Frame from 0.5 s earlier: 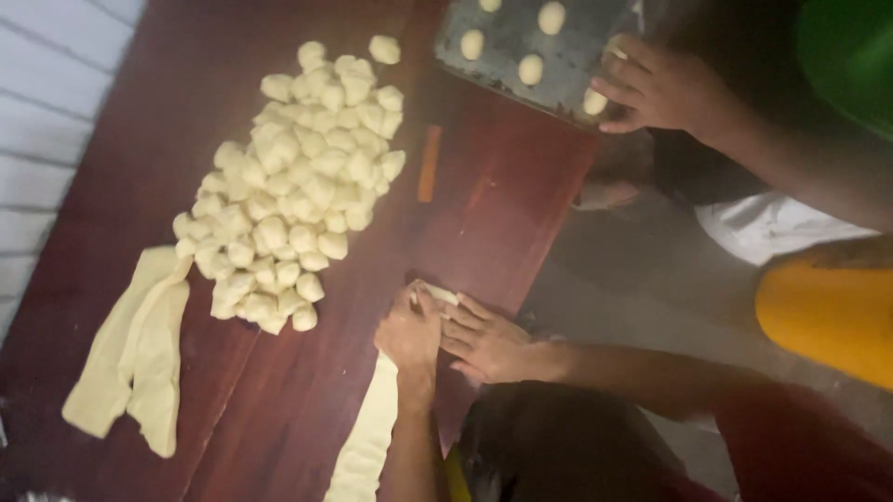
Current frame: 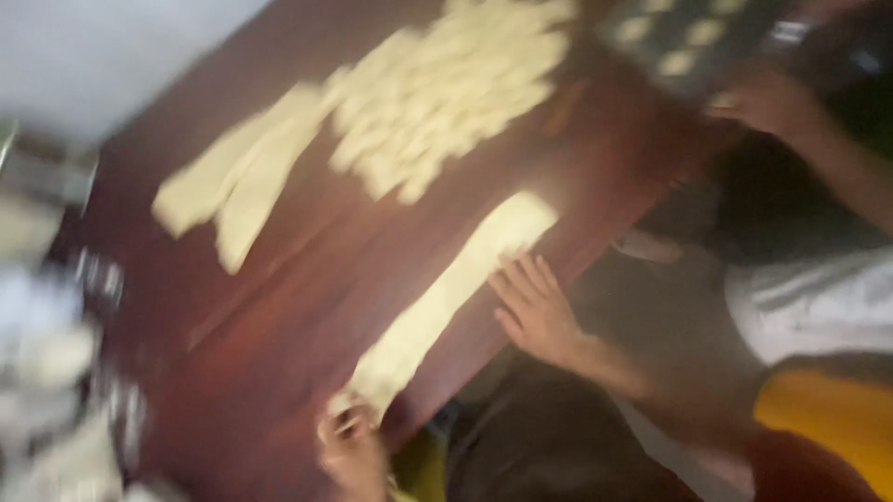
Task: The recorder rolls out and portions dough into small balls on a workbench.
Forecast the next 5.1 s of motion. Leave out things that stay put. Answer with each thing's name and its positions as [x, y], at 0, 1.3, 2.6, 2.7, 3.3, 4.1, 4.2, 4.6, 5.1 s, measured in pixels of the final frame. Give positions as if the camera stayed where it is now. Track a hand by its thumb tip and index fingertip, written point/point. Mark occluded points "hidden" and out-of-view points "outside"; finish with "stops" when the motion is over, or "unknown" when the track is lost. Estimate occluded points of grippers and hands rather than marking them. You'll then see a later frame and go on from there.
long strip of dough: [444, 300] [422, 324] [475, 260] [474, 269] [422, 312] [423, 289] [430, 295] [457, 293] [448, 312]
left hand: [365, 393]/[351, 383] [358, 424]/[373, 420] [359, 381]/[347, 362] [356, 358]/[331, 328] [368, 396]/[342, 367] [383, 383]/[349, 353] [379, 371]/[336, 338] [404, 376]/[362, 328] [445, 310]/[423, 300]
right hand: [493, 312]/[487, 274] [365, 424]/[363, 417] [411, 398]/[391, 366] [380, 364]/[361, 336] [383, 374]/[356, 352] [373, 377]/[369, 347] [361, 377]/[361, 340] [379, 364]/[384, 343] [460, 291]/[446, 282]

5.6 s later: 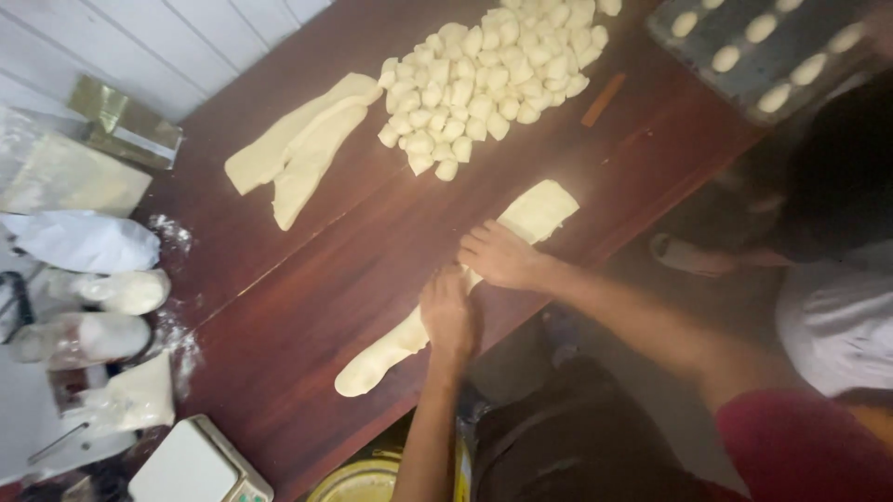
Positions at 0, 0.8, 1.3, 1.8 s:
left hand: [467, 291]/[458, 270] [459, 290]/[431, 269] [510, 238]/[487, 217] [542, 259]/[549, 233]
right hand: [479, 266]/[469, 260] [454, 311]/[445, 257] [515, 224]/[497, 193] [553, 219]/[532, 202]

